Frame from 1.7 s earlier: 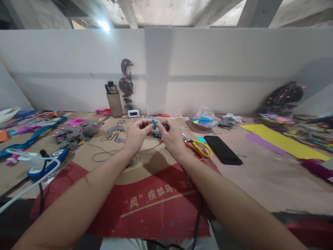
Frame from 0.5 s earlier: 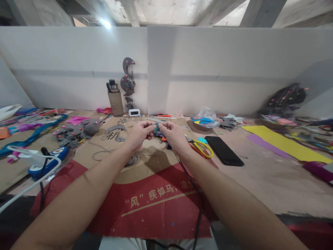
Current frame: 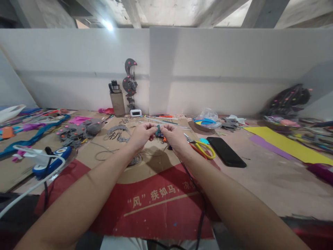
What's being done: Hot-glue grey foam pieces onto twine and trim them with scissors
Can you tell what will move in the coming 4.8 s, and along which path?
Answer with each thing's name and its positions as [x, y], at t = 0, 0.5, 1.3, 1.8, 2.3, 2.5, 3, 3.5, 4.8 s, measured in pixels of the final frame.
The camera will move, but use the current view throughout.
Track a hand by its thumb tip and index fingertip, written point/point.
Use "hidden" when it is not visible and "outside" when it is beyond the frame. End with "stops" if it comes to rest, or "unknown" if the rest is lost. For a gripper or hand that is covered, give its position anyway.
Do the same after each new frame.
small grey and teal foam piece: [158, 130] [158, 131] [161, 129] [159, 126] [160, 131] [160, 132] [159, 131] [157, 129] [154, 124]
left hand: [160, 128]/[158, 130] [158, 129]/[157, 131] [159, 131]/[161, 128] [157, 128]/[157, 125] [157, 126]/[158, 130] [158, 131]/[157, 134] [158, 130]/[156, 133] [155, 129]/[152, 130] [155, 128]/[152, 123]

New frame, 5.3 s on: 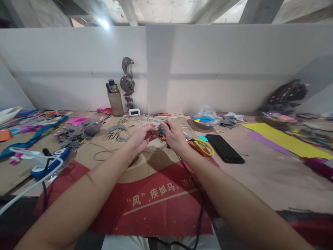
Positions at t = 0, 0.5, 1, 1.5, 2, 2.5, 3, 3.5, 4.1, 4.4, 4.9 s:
small grey and teal foam piece: [160, 131] [158, 132] [160, 131] [157, 128] [154, 126] [160, 130] [161, 131] [159, 129] stops
left hand: [156, 128]/[154, 126] [155, 121]/[161, 134] [161, 133]/[160, 133] [158, 127]/[158, 127] [155, 126]/[153, 127] [161, 133]/[161, 131] [163, 137]/[164, 137] [158, 129]/[157, 131] [160, 127]/[157, 129] [162, 128]/[161, 129] [163, 130]/[163, 131]

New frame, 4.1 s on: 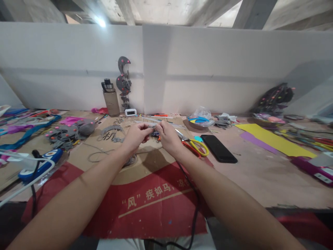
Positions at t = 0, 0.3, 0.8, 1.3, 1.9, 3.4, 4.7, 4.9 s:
small grey and teal foam piece: [155, 128] [156, 129] [156, 128] [156, 129] [154, 129] [156, 131] [148, 144] [148, 144]
left hand: [156, 128]/[153, 130] [158, 129]/[157, 130] [159, 131]/[159, 132] [156, 131]/[157, 134] [154, 128]/[155, 130] [157, 132]/[156, 132] [145, 132]/[143, 133] [153, 128]/[153, 129]

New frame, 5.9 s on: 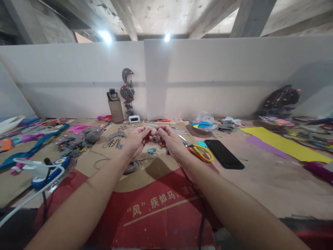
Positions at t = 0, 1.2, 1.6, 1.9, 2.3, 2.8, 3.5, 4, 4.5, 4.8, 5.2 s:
small grey and teal foam piece: [151, 151] [152, 145] [150, 135] [152, 133] [147, 130] [144, 127] [154, 132] stops
left hand: [153, 128]/[152, 133] [150, 148]/[151, 145] [151, 138]/[156, 134] [150, 134]/[150, 131] [147, 132]/[146, 129] [145, 127]/[142, 125] [154, 134]/[154, 130] [154, 135]/[152, 132] [155, 133]/[153, 130] [153, 128]/[153, 130] [152, 129]/[152, 130]
right hand: [158, 129]/[157, 130] [157, 136]/[158, 138] [151, 140]/[157, 127] [157, 136]/[156, 133] [164, 129]/[162, 130] [162, 132]/[160, 132] [157, 132]/[160, 127] [158, 133]/[152, 132] [160, 135]/[151, 131] [161, 135]/[152, 133] [159, 134]/[156, 131]

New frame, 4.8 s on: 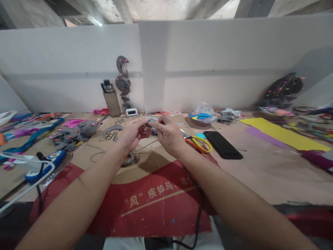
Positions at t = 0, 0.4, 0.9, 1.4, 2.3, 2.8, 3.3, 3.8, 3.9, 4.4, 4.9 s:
small grey and teal foam piece: [150, 123] [151, 123] [144, 120] [125, 108] [132, 111] [133, 110] [134, 112] [133, 112] [133, 112] [134, 114] [135, 115]
blue hot glue gun: [155, 132] [155, 132] [155, 132] [161, 134] [158, 111] [153, 115] stops
left hand: [149, 119]/[149, 121] [148, 121]/[148, 121] [142, 116]/[140, 119] [121, 108]/[119, 110] [130, 112]/[128, 114] [131, 112]/[129, 114] stops
right hand: [158, 126]/[148, 124] [156, 125]/[152, 122] [151, 126]/[149, 126] [162, 130]/[167, 134] [156, 126]/[153, 117] [154, 128]/[151, 119] stops

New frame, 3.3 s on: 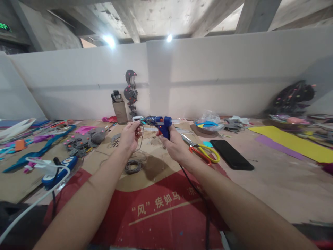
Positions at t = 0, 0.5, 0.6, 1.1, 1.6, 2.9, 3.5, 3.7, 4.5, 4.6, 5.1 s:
small grey and teal foam piece: [143, 121] [142, 121] [142, 121] [143, 122] [143, 123] [151, 125] [159, 129] [160, 129] [160, 130] [158, 129] [128, 118]
blue hot glue gun: [162, 124] [161, 125] [161, 125] [161, 125] [162, 124] [165, 141] stops
coil of grey twine: [133, 167] [133, 167] [133, 167] [133, 167] [133, 166] [133, 166] [140, 165] [140, 164] [137, 163] [136, 163] [132, 163]
left hand: [141, 121]/[139, 123] [140, 121]/[137, 123] [140, 120]/[138, 123] [141, 121]/[138, 123] [141, 121]/[139, 124] [148, 124]/[147, 126] [157, 127]/[155, 129] [159, 128]/[157, 130] [159, 131]/[158, 133] [157, 130]/[157, 132] [127, 118]/[127, 119]
right hand: [161, 136]/[159, 129] [160, 137]/[158, 129] [160, 137]/[158, 129] [160, 137]/[158, 127] [160, 137]/[159, 129] [160, 134]/[164, 132] [160, 130]/[161, 130] [161, 130]/[161, 132] [161, 129]/[162, 134] [161, 129]/[161, 132] [149, 147]/[147, 151]

